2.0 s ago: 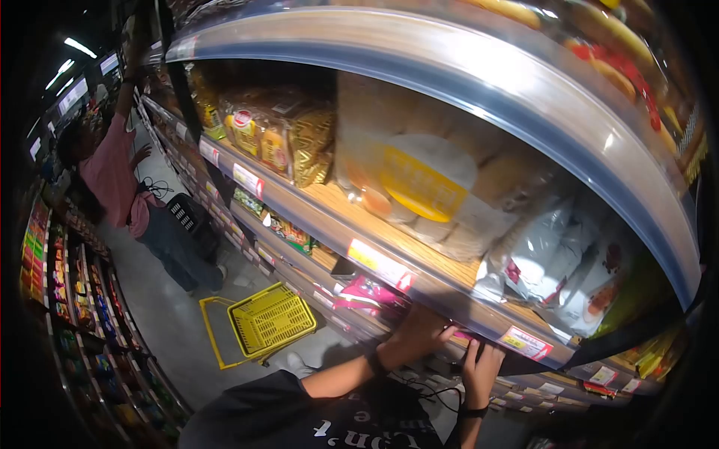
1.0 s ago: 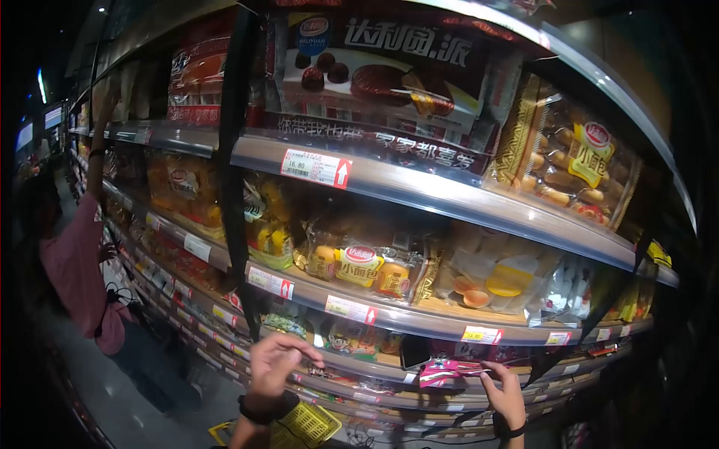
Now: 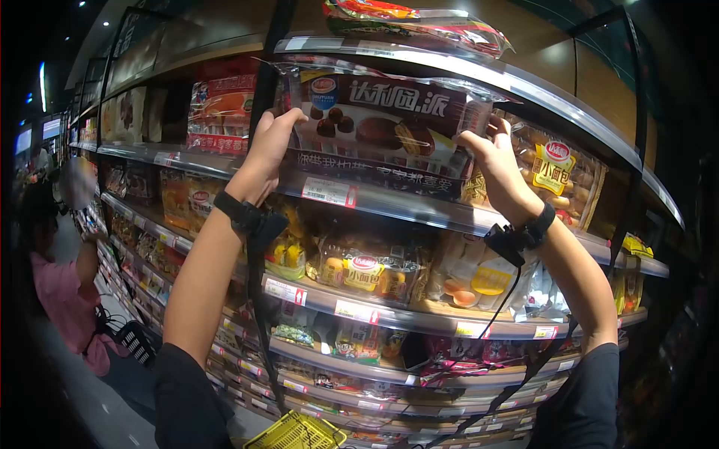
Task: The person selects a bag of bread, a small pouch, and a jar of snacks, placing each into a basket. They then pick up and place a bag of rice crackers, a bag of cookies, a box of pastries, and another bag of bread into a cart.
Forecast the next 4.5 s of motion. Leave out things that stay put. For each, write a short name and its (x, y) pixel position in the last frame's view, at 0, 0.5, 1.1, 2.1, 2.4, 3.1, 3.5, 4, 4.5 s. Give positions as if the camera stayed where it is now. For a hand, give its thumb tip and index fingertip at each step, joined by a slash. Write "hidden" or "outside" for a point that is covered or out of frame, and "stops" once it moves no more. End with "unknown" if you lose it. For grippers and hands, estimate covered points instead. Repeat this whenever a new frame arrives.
maroon chocolate pie pack: (380, 126) (371, 137) (370, 306) (320, 438) (321, 436) (315, 441) (306, 446) (288, 439) (294, 445)
left hand: (300, 116)/(298, 112) (289, 142)/(281, 122) (278, 312)/(260, 273) (269, 438)/(274, 435) (270, 433)/(275, 431) outside outside (269, 448)/outside outside
right hand: (461, 134)/(479, 114) (475, 190)/(481, 172) (512, 275)/(510, 251) (372, 425)/(377, 403) (373, 423)/(376, 407) (356, 420)/(358, 418) (331, 427)/(334, 423) (311, 424)/(313, 426) (309, 424)/(315, 428)

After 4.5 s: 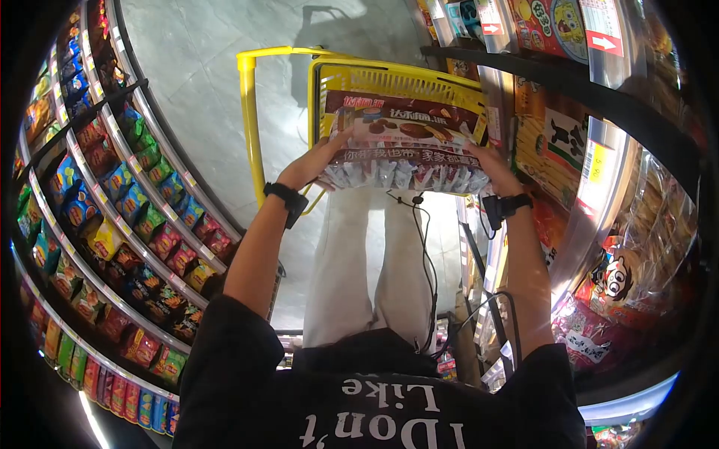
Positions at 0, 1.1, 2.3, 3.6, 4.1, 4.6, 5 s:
maroon chocolate pie pack: (402, 140) (399, 115) (403, 116) (403, 104) stops
left hand: (349, 131)/(348, 144) (347, 133)/(346, 133) (363, 141)/(359, 136) outside unknown
right hand: (467, 142)/(461, 146) (452, 145)/(462, 119) (421, 185)/(427, 174) outside unknown

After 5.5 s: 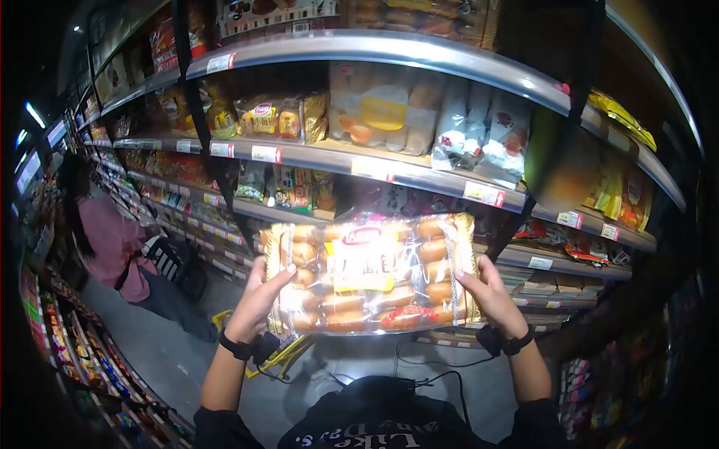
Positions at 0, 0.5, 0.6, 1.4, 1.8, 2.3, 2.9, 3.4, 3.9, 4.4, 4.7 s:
gold-edged mini French bread bag: (368, 275) (335, 280) (324, 289) (279, 328) (273, 314) (270, 312) (282, 315) stops
left hand: (290, 268)/(284, 253) (265, 286)/(259, 269) (264, 297)/(255, 283) (257, 344)/(258, 348) (258, 331)/(256, 333) (258, 325)/(252, 323) (283, 336)/(282, 337) (326, 360)/(328, 359) (337, 316)/(340, 315) (311, 246)/(316, 243) (353, 209)/(356, 187)
right hand: (461, 268)/(465, 262) (428, 271)/(427, 265) (410, 281)/(410, 273) (305, 310)/(309, 312) (295, 298)/(299, 300) (293, 303)/(296, 303) (302, 334)/(306, 336) (405, 339)/(402, 339) (500, 179)/(527, 168) (504, 135)/(511, 144) (505, 145)/(516, 150)

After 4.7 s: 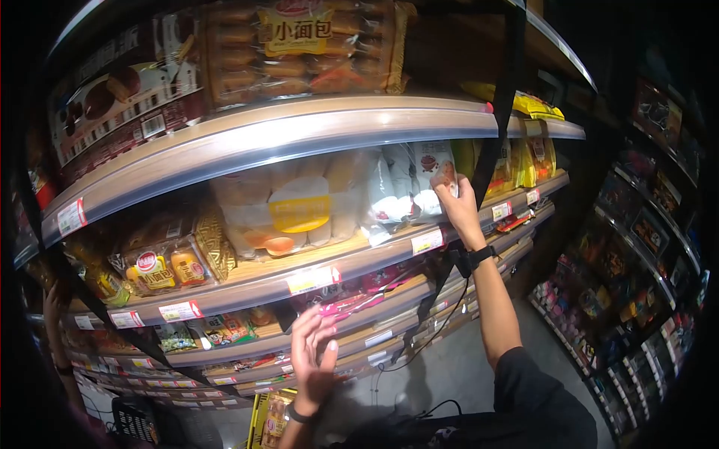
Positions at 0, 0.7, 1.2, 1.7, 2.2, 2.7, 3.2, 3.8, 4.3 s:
white cranberry raisin bread bag: (411, 183) (407, 185) (434, 188) (389, 305) (331, 356) (272, 423) (276, 442) stops
left hand: (333, 342)/(319, 317) (407, 239)/(388, 216) (442, 263)/(431, 244) (410, 380)/(359, 341) (339, 412)/(306, 390) outside/(255, 448) outside (281, 448)/outside outside/(296, 448)
right hand: (435, 184)/(443, 182) (448, 206)/(454, 176) (484, 204)/(487, 166) (482, 309)/(476, 260) (414, 349)/(390, 314) (326, 416)/(287, 390) (278, 429)/(278, 425) (273, 433)/(273, 433) (324, 428)/(325, 427)

